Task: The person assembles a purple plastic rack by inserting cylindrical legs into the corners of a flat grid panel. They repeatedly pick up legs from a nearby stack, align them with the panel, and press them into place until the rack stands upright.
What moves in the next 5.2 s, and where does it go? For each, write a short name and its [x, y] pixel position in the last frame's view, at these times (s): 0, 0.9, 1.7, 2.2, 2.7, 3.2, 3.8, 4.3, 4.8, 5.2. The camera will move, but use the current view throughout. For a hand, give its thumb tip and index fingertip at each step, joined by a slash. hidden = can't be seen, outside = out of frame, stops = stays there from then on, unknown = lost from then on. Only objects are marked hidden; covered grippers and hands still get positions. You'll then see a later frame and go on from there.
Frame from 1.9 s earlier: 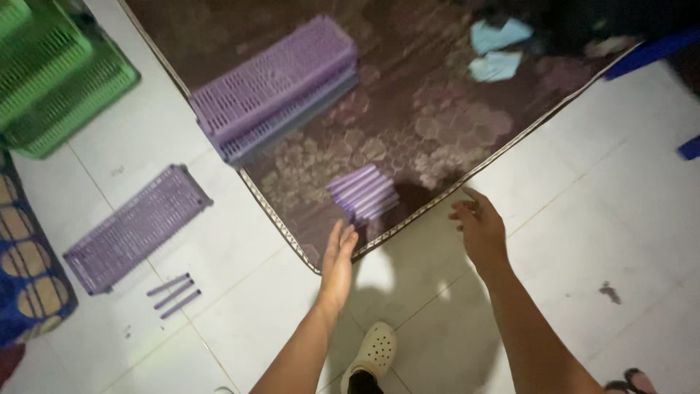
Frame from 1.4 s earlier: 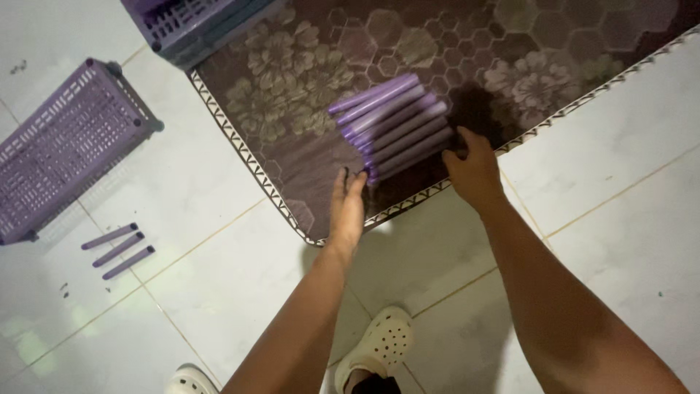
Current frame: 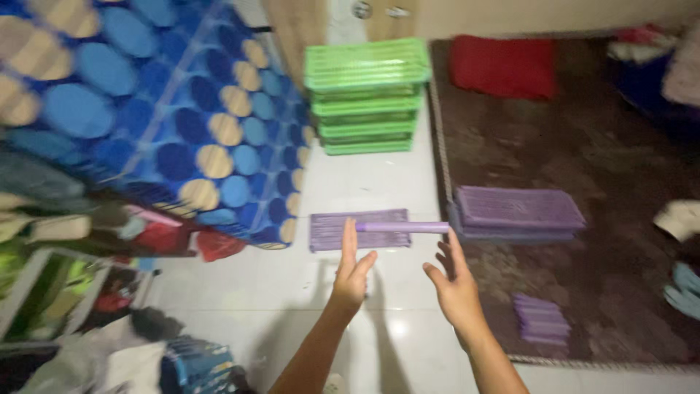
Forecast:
purple grid shelf panel with short feet: [360, 232] [360, 232] [360, 232] [360, 232] [360, 232] [360, 232] [360, 232] [369, 259] [364, 256] [376, 268]
purple cylindrical rack leg: [402, 227] [167, 299] [335, 240] [356, 269] [366, 285] [367, 291] [368, 290] [368, 291] [368, 278] [378, 279]
left hand: [371, 257]/[349, 222] [133, 332]/[112, 286] [307, 256]/[300, 233] [340, 278]/[335, 262] [357, 289]/[352, 277] [359, 289]/[356, 279] [328, 261]/[321, 259] [330, 261]/[329, 266] [339, 255]/[344, 256] [360, 269]/[365, 276]
right hand: [426, 269]/[452, 231] [219, 346]/[248, 288] [360, 269]/[375, 244] [373, 285]/[379, 274] [375, 295]/[381, 290] [380, 302]/[384, 297] [379, 297]/[381, 294] [377, 301]/[380, 300] [382, 270]/[379, 272] [394, 265]/[391, 265]

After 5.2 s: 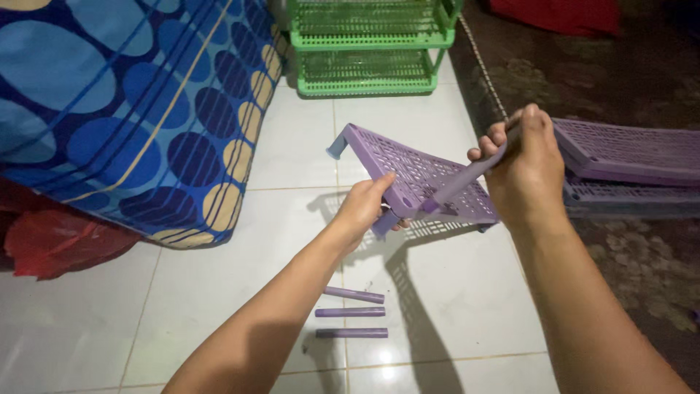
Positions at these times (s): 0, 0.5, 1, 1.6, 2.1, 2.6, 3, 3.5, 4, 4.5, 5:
purple grid shelf panel with short feet: [421, 182] [425, 189] [421, 192] [428, 197] [423, 202] [415, 198] [417, 202] [417, 202] [418, 197] [373, 196] [362, 161]
purple cylindrical rack leg: [470, 175] [473, 177] [463, 183] [474, 198] [466, 205] [456, 208] [460, 207] [460, 208] [481, 204] [447, 205] [488, 152]
left hand: [390, 174]/[404, 196] [404, 186]/[418, 211] [406, 192]/[416, 218] [415, 198]/[425, 226] [405, 207]/[415, 230] [407, 210]/[415, 234] [410, 209]/[419, 231] [413, 210]/[416, 231] [331, 154]/[326, 176] [332, 197]/[347, 204] [354, 173]/[342, 161]
right hand: [540, 106]/[519, 117] [552, 101]/[514, 127] [520, 110]/[497, 134] [520, 130]/[516, 168] [497, 142]/[501, 166] [489, 134]/[491, 156] [493, 131]/[509, 168] [485, 133]/[493, 154] [476, 147]/[503, 166] [435, 150]/[455, 165] [534, 154]/[515, 165]

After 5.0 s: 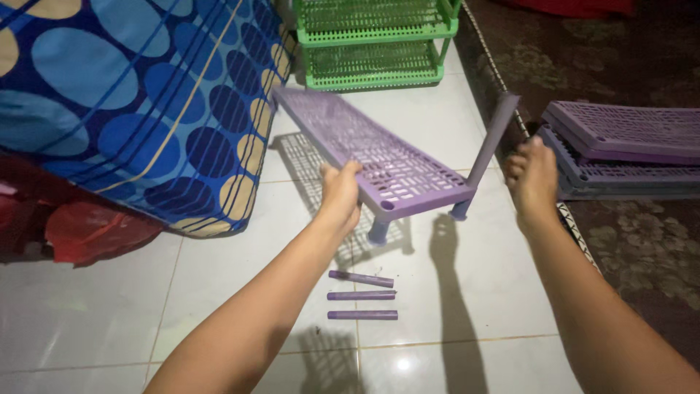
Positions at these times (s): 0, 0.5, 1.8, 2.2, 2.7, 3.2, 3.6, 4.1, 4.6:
purple grid shelf panel with short feet: [366, 153] [344, 99] [340, 105] [301, 78] [329, 78] [330, 57] [332, 70] [328, 47] [344, 85]
purple cylindrical rack leg: [492, 140] [499, 130] [498, 98] [469, 47] [496, 58] [528, 71] [563, 59] [567, 65] [557, 85]
purple cylindrical rack leg: [361, 278] [361, 278] [361, 278] [441, 194] hidden [575, 98] [509, 126] [501, 133] [463, 154]
left hand: [359, 165]/[347, 155] [365, 144]/[343, 130] [352, 128]/[331, 119] [320, 98]/[297, 95] [358, 113]/[328, 98] [371, 119]/[347, 106] [364, 117]/[342, 107] [361, 115]/[339, 104] [363, 127]/[345, 116]
right hand: [539, 141]/[520, 152] [421, 255]/[429, 253] [374, 249]/[379, 238] [468, 177]/[469, 179] outside/[597, 8] [553, 1]/[523, 86] [494, 70]/[499, 126] [473, 73]/[474, 118] [473, 71]/[481, 124]

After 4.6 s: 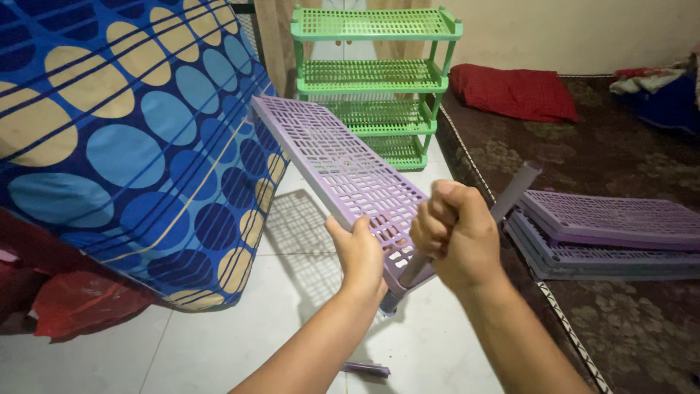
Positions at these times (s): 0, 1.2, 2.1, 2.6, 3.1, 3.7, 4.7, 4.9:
purple grid shelf panel with short feet: [350, 181] [348, 188] [315, 170] [296, 152] [377, 197] [413, 258] [370, 203] [365, 214]
purple cylindrical rack leg: [511, 196] [502, 216] [479, 190] [455, 184] [521, 174] [542, 197] [424, 151] [406, 164]
purple cylindrical rack leg: [432, 243] [439, 254] [451, 240] [455, 238] [589, 238] [617, 267] [480, 173] [457, 182]
left hand: [363, 214]/[348, 204] [366, 229]/[348, 220] [363, 225]/[345, 218] [368, 220]/[346, 216] [420, 233]/[418, 238] [287, 214]/[303, 233] [298, 193]/[290, 183] [318, 208]/[304, 194]
right hand: [446, 184]/[453, 221] [451, 203]/[456, 230] [462, 188]/[461, 213] [425, 239]/[441, 240] [526, 249]/[516, 249] [562, 270]/[553, 271] [365, 385]/[356, 366] outside/[353, 389]

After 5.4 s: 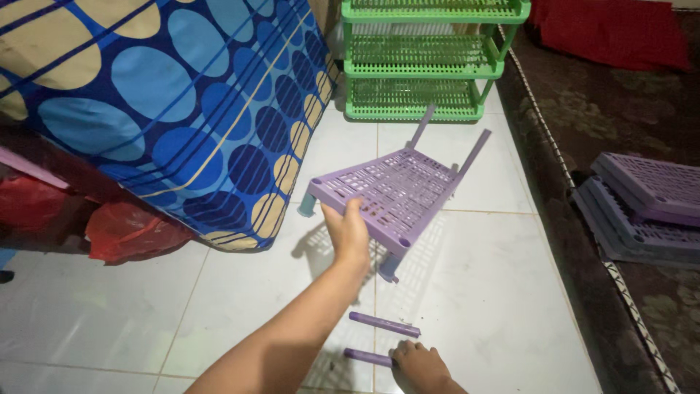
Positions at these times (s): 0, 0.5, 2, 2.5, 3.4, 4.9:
purple grid shelf panel with short feet: [392, 195] [396, 212] [420, 165] [425, 148] [429, 144] [443, 165]
purple cylindrical rack leg: [421, 127] [429, 154] [465, 69] [492, 42] [508, 41] [521, 85]
purple cylindrical rack leg: [474, 154] [478, 178] [521, 118] [548, 101] [570, 101] [601, 127]
purple cylindrical rack leg: [372, 358] [387, 335] [540, 173] [522, 184] [512, 199] [504, 219]
left hand: [357, 199]/[338, 186] [359, 213]/[343, 200] [392, 176]/[368, 149] [378, 152]/[368, 134] [372, 151]/[370, 135] [390, 157]/[390, 146]
right hand: [398, 365]/[397, 356] [418, 347]/[417, 343] [672, 101]/[593, 171] [649, 121]/[565, 187] [625, 136]/[542, 197] [578, 138]/[588, 195]

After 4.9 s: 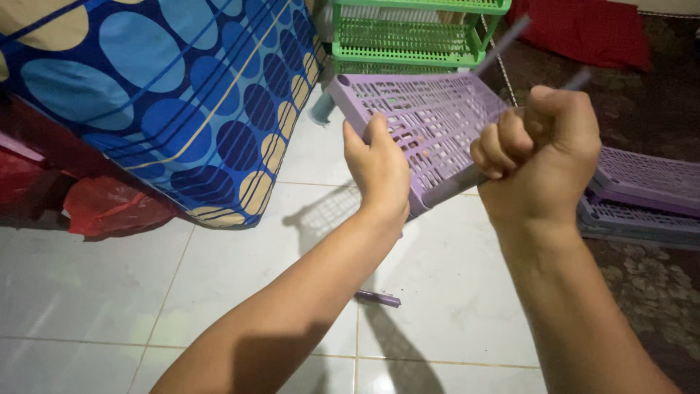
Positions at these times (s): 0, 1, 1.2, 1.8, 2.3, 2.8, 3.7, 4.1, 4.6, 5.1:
purple grid shelf panel with short feet: [427, 126] [426, 112] [402, 119] [424, 112] [382, 158] [373, 158] [354, 173] [355, 168] [360, 156] [379, 154]
purple cylindrical rack leg: [501, 45] [475, 34] [452, 34] [384, 29] [297, 61] [290, 57] [293, 95] [294, 87] [292, 60] [298, 35]
purple cylindrical rack leg: [571, 85] [546, 70] [505, 79] [431, 70] [359, 78] [346, 80] [341, 106] [342, 99] [341, 79] [354, 59]
purple cylindrical rack leg: [376, 298] [376, 298] [376, 298] [376, 298] [376, 298] [376, 298] [376, 298] [372, 277] [460, 201] [481, 172]
purple cylindrical rack leg: [481, 170] [481, 160] [484, 148] [552, 151] [526, 153] [498, 164] [466, 190] [465, 191] [473, 185] hidden
left hand: [376, 116]/[376, 108] [371, 107]/[362, 97] [368, 118]/[360, 109] [439, 196]/[423, 157] [365, 138]/[382, 155] [374, 166]/[376, 168] [365, 189]/[371, 188] [365, 186]/[369, 186] [373, 177]/[375, 171] [391, 174]/[395, 169]
right hand: [549, 88]/[556, 143] [541, 82]/[532, 112] [471, 109]/[484, 119] [485, 163]/[478, 173] [475, 188]/[460, 189] [489, 196]/[455, 206] [377, 302]/[380, 295] [381, 294]/[386, 285] [472, 202]/[479, 194] [581, 114]/[522, 161]

